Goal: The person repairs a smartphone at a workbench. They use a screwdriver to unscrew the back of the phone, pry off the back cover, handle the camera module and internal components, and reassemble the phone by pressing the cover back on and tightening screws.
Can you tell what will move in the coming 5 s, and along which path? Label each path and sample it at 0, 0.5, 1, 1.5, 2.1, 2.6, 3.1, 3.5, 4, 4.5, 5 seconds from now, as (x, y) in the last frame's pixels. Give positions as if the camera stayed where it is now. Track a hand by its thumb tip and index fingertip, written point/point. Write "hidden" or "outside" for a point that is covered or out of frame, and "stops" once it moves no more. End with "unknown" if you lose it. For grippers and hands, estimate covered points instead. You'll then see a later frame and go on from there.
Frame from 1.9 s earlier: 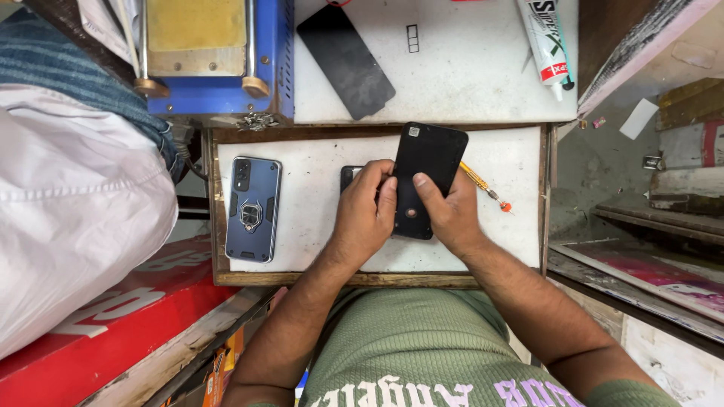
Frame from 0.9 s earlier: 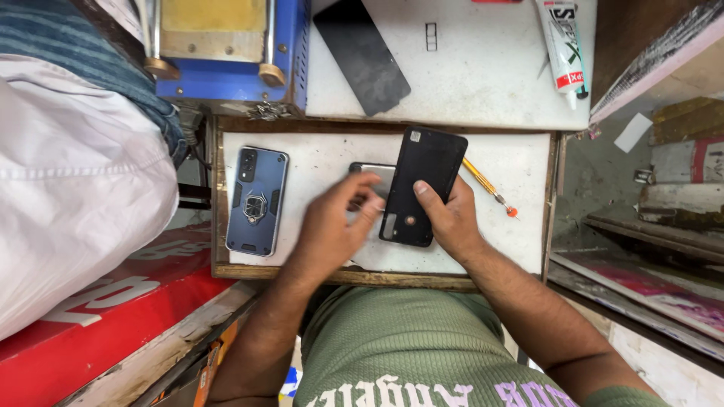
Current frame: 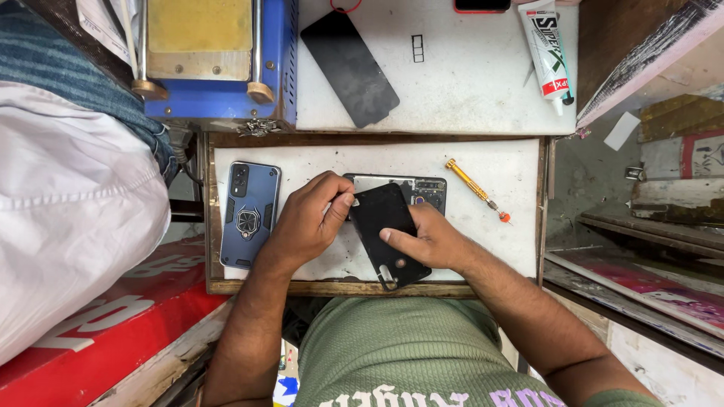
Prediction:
purple phone back cover with black inside: (390, 235) (392, 228) (394, 234) (399, 222) (414, 202) (441, 179) (437, 187) (435, 189) (458, 167) (457, 174) (462, 168)
left hand: (353, 194)/(350, 193) (358, 190)/(349, 190) (355, 200)/(350, 198) (340, 183)/(340, 174) (278, 218)/(247, 184) (395, 206)/(393, 198) (400, 193)/(401, 184) (405, 180)/(401, 182) (366, 200)/(365, 199) (403, 198)/(397, 197) (398, 199)/(397, 193)
right hand: (385, 234)/(384, 237) (387, 228)/(386, 230) (388, 235)/(388, 236) (398, 220)/(396, 220) (415, 202)/(409, 195) (439, 178)/(431, 174) (432, 188)/(425, 185) (431, 189)/(426, 183) (464, 169)/(456, 158) (456, 177)/(449, 169) (463, 171)/(458, 160)

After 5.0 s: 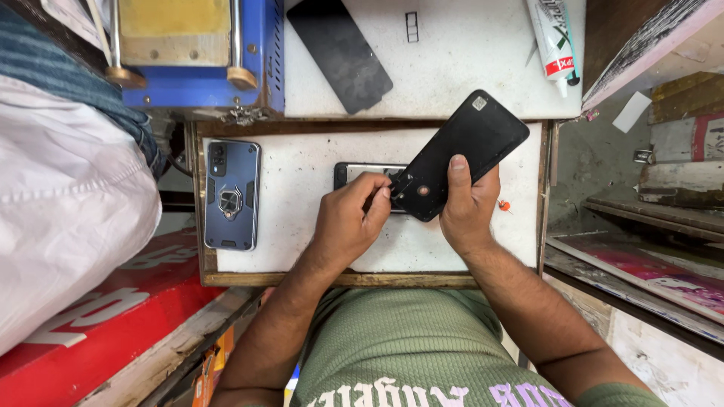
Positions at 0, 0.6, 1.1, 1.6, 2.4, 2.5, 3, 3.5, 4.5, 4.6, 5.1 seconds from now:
purple phone back cover with black inside: (458, 156) (457, 152) (457, 156) (458, 148) (459, 144) (456, 147) (435, 168) (456, 148) (460, 166) (460, 167) (459, 173)
left hand: (388, 191)/(388, 185) (382, 188)/(386, 177) (391, 178)/(385, 182) (358, 164)/(355, 145) (364, 148)/(362, 134) (378, 161)/(378, 145) (369, 175)/(371, 169) (336, 164)/(331, 148) (387, 180)/(385, 182) (385, 176)/(384, 181) (382, 177)/(381, 186)
right hand: (459, 159)/(454, 147) (416, 180)/(415, 154) (414, 182)/(413, 162) (418, 170)/(420, 146) (416, 167)/(409, 158) (411, 168)/(407, 157) (398, 181)/(399, 162) (413, 169)/(416, 147) (416, 179)/(410, 170) (415, 180)/(408, 173) (411, 181)/(406, 176)

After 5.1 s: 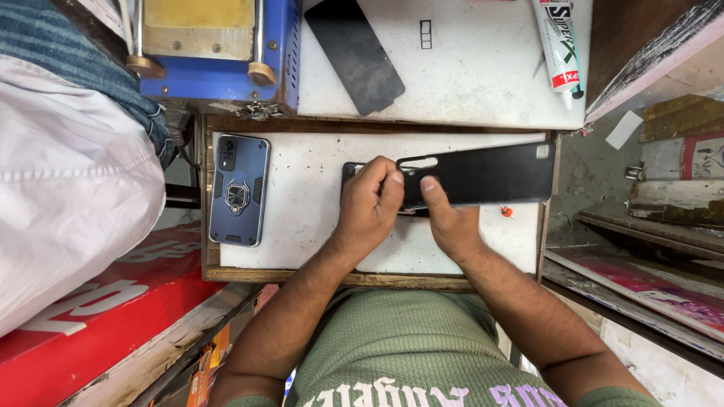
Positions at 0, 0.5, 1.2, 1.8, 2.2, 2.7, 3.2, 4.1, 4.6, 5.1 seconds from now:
purple phone back cover with black inside: (475, 175) (467, 166) (363, 206) (364, 200) (358, 199) (370, 198) (388, 197) (294, 183) (289, 191) (289, 191)
opened smartphone with exposed internals: (353, 172) (353, 172) (353, 172) (353, 172) (353, 172) (353, 172) (353, 172) (353, 172) (373, 192) (369, 199)
gold screwdriver with orange end: (505, 210) (505, 210) (505, 210) (505, 210) (505, 210) (505, 210) (505, 210) (468, 174) (466, 165) (466, 165)
left hand: (399, 176)/(398, 185) (422, 360)/(434, 327) (362, 210)/(364, 196) (363, 203)/(370, 193) (356, 200)/(364, 192) (364, 204)/(370, 192) (377, 214)/(374, 197) (329, 199)/(293, 152) (373, 227)/(377, 179) (367, 212)/(363, 189)
right hand: (428, 181)/(422, 176) (434, 175)/(419, 174) (375, 250)/(373, 220) (393, 209)/(394, 216) (388, 215)/(385, 204) (397, 210)/(390, 205) (403, 197)/(398, 191) (471, 194)/(475, 164) (449, 199)/(456, 171) (427, 205)/(427, 192)

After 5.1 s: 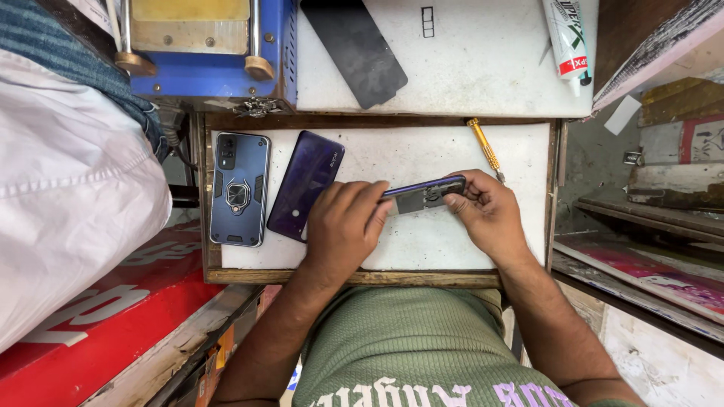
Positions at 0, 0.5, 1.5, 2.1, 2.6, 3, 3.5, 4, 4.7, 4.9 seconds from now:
left hand: (389, 206)/(385, 183) (386, 199)/(391, 188) (390, 196)/(391, 190) (387, 185)/(391, 176) (395, 191)/(394, 184) (393, 196)/(394, 189) stops
right hand: (446, 197)/(446, 185) (453, 189)/(450, 175) (457, 194)/(454, 183) (450, 204)/(455, 179) (447, 209)/(450, 188) stops

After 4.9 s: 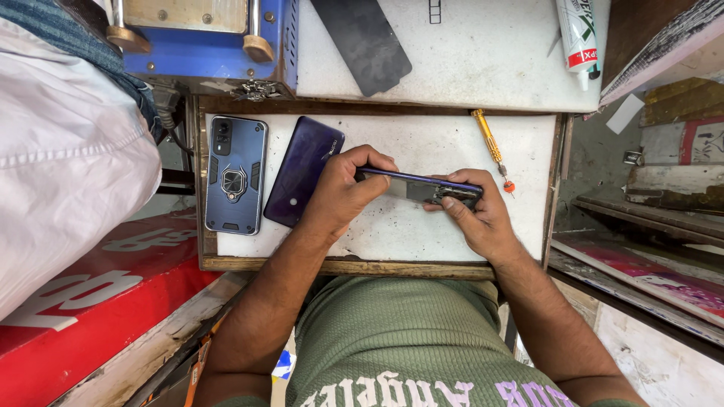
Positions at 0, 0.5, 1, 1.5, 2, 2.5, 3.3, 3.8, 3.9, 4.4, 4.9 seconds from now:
opened smartphone with exposed internals: (420, 188) (421, 188) (420, 190) (421, 188) (423, 183) (424, 180) (424, 183) (425, 188) (424, 189) (438, 200) (443, 200)
left hand: (390, 182)/(394, 173) (392, 182)/(396, 173) (386, 184)/(395, 173) (391, 178)/(397, 172) (403, 161)/(400, 156) (394, 161)/(389, 152) (390, 161)/(390, 153) (388, 160)/(385, 156) (375, 160)/(371, 156) (464, 190)/(443, 174) (460, 192)/(441, 177)
right hand: (448, 200)/(450, 180) (448, 201)/(451, 181) (448, 202)/(451, 182) (450, 198)/(453, 178) (450, 190)/(454, 167) (450, 185)/(454, 161) (450, 189)/(454, 162) (452, 195)/(455, 169) (452, 196)/(454, 170) (447, 202)/(448, 186) (448, 202)/(449, 187)

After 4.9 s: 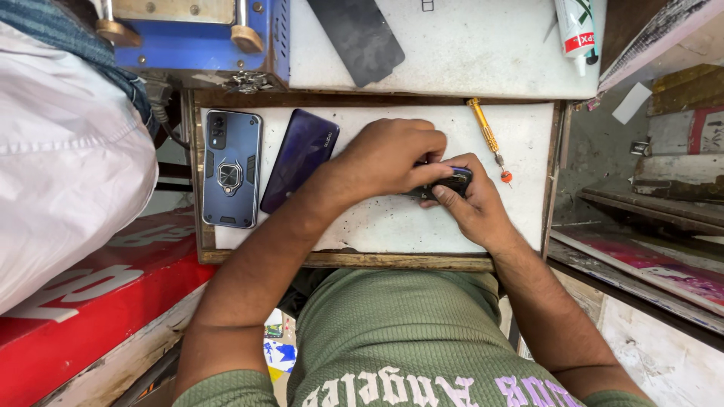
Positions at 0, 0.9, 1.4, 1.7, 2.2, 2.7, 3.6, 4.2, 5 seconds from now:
opened smartphone with exposed internals: (433, 184) (402, 182) (400, 189) (402, 187) (381, 186) (377, 184) (391, 183) stops
left hand: (449, 175)/(430, 160) (269, 134)/(259, 132) (278, 128)/(270, 116) (372, 191)/(372, 169) (239, 108)/(231, 101) (266, 120)/(261, 119) (394, 173)/(401, 166) (390, 172)/(399, 163) (394, 170)/(392, 167)
right hand: (439, 187)/(440, 172) (443, 177)/(434, 163) (442, 182)/(434, 172) (442, 175)/(430, 164) (424, 192)/(430, 155) (425, 188)/(424, 157) (424, 182)/(420, 160) stops

